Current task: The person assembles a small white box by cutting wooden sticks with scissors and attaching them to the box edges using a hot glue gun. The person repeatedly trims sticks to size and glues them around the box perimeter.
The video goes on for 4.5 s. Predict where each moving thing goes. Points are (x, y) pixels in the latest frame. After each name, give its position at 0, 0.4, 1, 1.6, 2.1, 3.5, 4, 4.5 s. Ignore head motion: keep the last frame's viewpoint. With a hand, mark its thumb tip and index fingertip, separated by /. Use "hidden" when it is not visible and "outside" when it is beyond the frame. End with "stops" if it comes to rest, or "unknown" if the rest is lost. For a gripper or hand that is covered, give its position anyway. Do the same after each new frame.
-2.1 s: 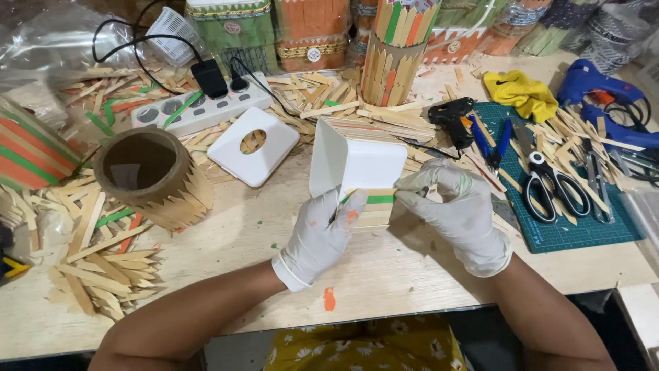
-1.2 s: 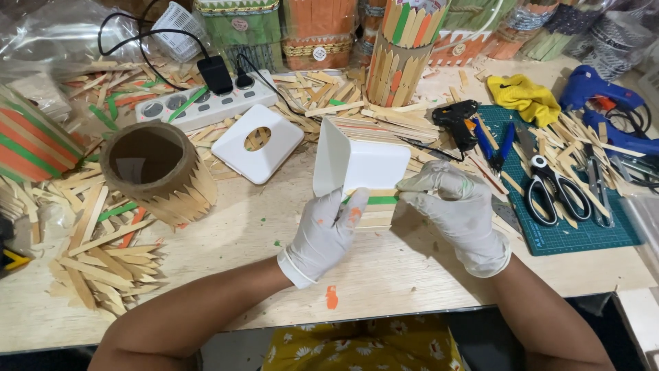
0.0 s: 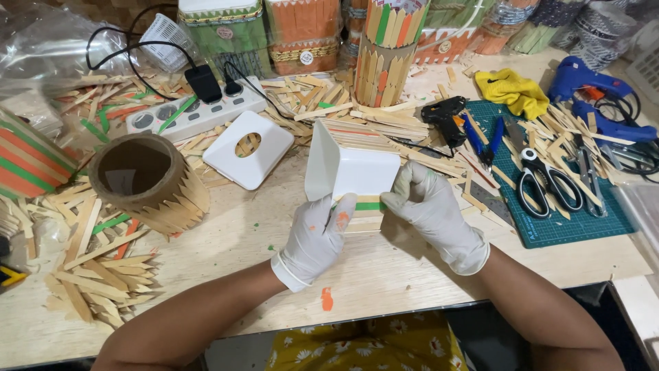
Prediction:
white plastic box partly covered with sticks: (352, 173) (354, 172) (355, 172) (357, 174) (363, 182) (343, 234) stops
left hand: (347, 198)/(336, 221) (353, 200)/(349, 219) (358, 212)/(351, 210) (358, 205)/(347, 225) (358, 217)/(354, 219) (339, 110)/(345, 110) (356, 138)/(361, 127) (350, 130)/(363, 106)
right hand: (376, 197)/(400, 199) (379, 192)/(397, 196) (378, 195)/(397, 197) (372, 201)/(396, 202) (422, 164)/(417, 186) (391, 157)/(399, 144) (384, 155)/(389, 140) (396, 139)/(398, 135)

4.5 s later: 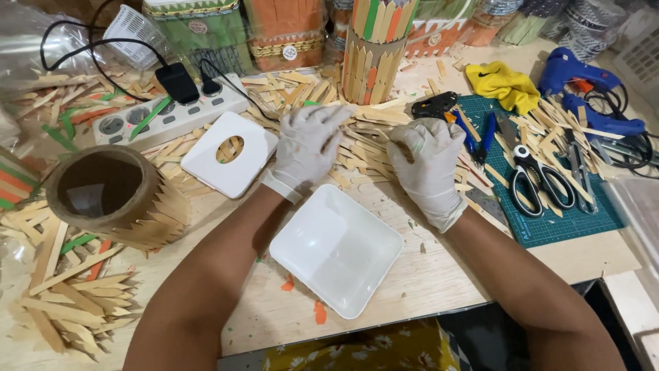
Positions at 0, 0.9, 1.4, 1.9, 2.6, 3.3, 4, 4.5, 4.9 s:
black and white scissors: (531, 170) (531, 170) (531, 170) (531, 170) (531, 170) (521, 163) (557, 147) (422, 116) (391, 142)
plain wooden craft stick: (385, 135) (368, 134) (373, 151) (370, 146) (374, 155) (342, 126) (351, 130) (330, 105) (346, 121)
left hand: (339, 135)/(353, 109) (376, 145)/(374, 139) (375, 158)/(372, 141) (377, 149)/(374, 134) (374, 162)/(372, 150) (350, 133)/(345, 131) (353, 134)/(358, 123) (348, 109)/(338, 90) (354, 122)/(351, 106)
right hand: (388, 145)/(390, 141) (371, 147)/(384, 136) (375, 145)/(383, 140) (415, 115)/(414, 121) (383, 136)/(390, 141) (520, 179)/(532, 176) (552, 183)/(554, 187) (365, 152)/(377, 134) (367, 174)/(385, 166)

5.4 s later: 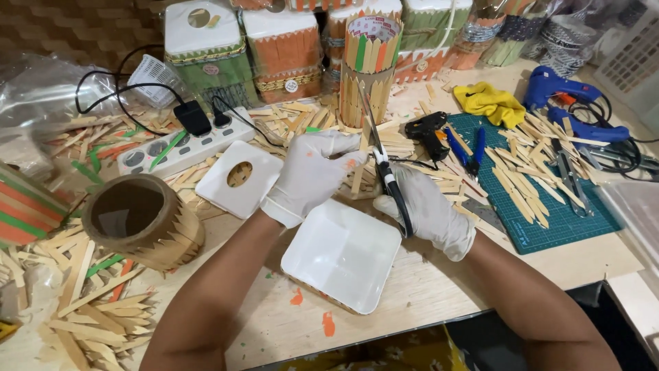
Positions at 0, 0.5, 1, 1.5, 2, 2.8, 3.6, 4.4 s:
plain wooden craft stick: (361, 158) (362, 161) (363, 162) (363, 165) (361, 160) (337, 125) (353, 167) (358, 179)
left hand: (359, 157)/(359, 139) (362, 160)/(360, 141) (363, 157)/(361, 139) (365, 157)/(361, 137) (360, 160)/(362, 143) (343, 133)/(354, 130) (370, 148)/(364, 132) (370, 154)/(365, 139)
right hand: (366, 198)/(387, 192) (368, 194)/(384, 194) (369, 194)/(383, 195) (369, 183)/(385, 186) (370, 190)/(392, 195) (368, 181)/(380, 194) (371, 190)/(374, 182) (371, 187)/(378, 190)

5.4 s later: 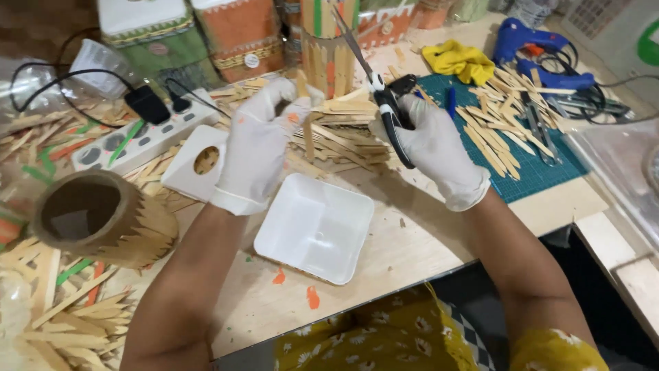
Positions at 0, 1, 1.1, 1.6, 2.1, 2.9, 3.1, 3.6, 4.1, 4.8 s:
white plastic box partly covered with sticks: (314, 229) (314, 229) (314, 229) (301, 219) (308, 200) (335, 175) (334, 170) (335, 168) (332, 168) (324, 170)
black and white scissors: (379, 93) (496, 139) stops
plain wooden craft stick: (306, 115) (384, 211) (388, 218) (435, 238) (426, 225) (380, 207) (371, 192) (358, 182) (360, 188) (358, 179)
left hand: (309, 100)/(309, 92) (396, 207)/(397, 204) (401, 219)/(403, 216) (394, 283)/(357, 244) (343, 247)/(341, 225) (339, 217)/(345, 190) (341, 196)/(345, 163) (335, 186)/(335, 156) (331, 191)/(332, 176) (317, 181)/(314, 160)
right hand: (373, 129)/(384, 126) (410, 231)/(382, 235) (391, 245)/(382, 250) (433, 257)/(434, 252) (438, 255)/(442, 237) (409, 217)/(411, 203) (406, 203)/(409, 189) (392, 187)/(394, 176) (392, 189)/(392, 179) (425, 158)/(420, 143)

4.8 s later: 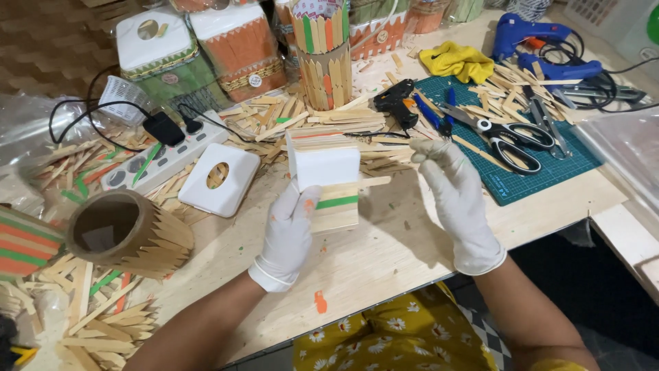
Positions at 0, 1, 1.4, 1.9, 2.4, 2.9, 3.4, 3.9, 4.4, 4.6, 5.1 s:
white plastic box partly covered with sticks: (325, 178) (305, 177) (303, 178) (298, 177) (296, 177) (297, 176) (268, 186) (255, 207) stops
black and white scissors: (497, 135) (514, 131) (441, 236) (386, 257) (389, 252) (388, 247) (416, 236) (413, 238) (413, 242) (404, 238) (398, 232)
plain wooden craft stick: (355, 184) (330, 175) (322, 177) (325, 183) (320, 182) (321, 181) (390, 163) (368, 184) (377, 183) (380, 196) (376, 200)
left hand: (315, 189)/(312, 169) (295, 187)/(298, 162) (290, 187)/(295, 166) (289, 198)/(291, 170) (292, 197)/(287, 168) (299, 195)/(293, 160) (307, 217)/(304, 208) (369, 222)/(356, 204) (356, 214)/(372, 208) (362, 223)/(376, 222) (358, 223)/(370, 224)
right hand: (415, 160)/(411, 146) (520, 158)/(543, 139) (424, 289)/(412, 275) (384, 294)/(385, 298) (385, 285)/(389, 290) (378, 274)/(399, 285) (408, 269)/(413, 274) (414, 262)/(440, 258) (419, 289)/(401, 279) (390, 269)/(400, 274) (382, 266)/(402, 267)

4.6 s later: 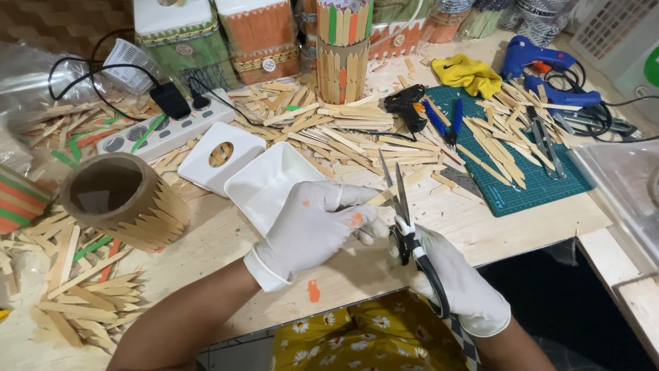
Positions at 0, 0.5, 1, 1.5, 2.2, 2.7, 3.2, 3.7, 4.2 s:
black and white scissors: (409, 235) (402, 227) (400, 224) (399, 224) (399, 226) (400, 225) (409, 243) (436, 213) (491, 140)
plain wooden craft stick: (395, 189) (390, 192) (390, 190) (388, 189) (389, 188) (389, 191) (390, 206) (378, 207) (298, 117)
left hand: (374, 213)/(387, 214) (370, 213)/(381, 216) (362, 212)/(375, 225) (364, 207)/(372, 200) (366, 216)/(369, 201) (362, 217)/(377, 205) (374, 224)/(382, 216) (376, 217)/(386, 211) (272, 125)/(284, 147)
right hand: (396, 261)/(403, 268) (389, 258)/(405, 263) (385, 263)/(400, 256) (389, 256)/(404, 255) (390, 263)/(395, 250) (388, 261)/(396, 251) (397, 266)/(411, 274) (428, 252)/(442, 249) (498, 140)/(525, 163)

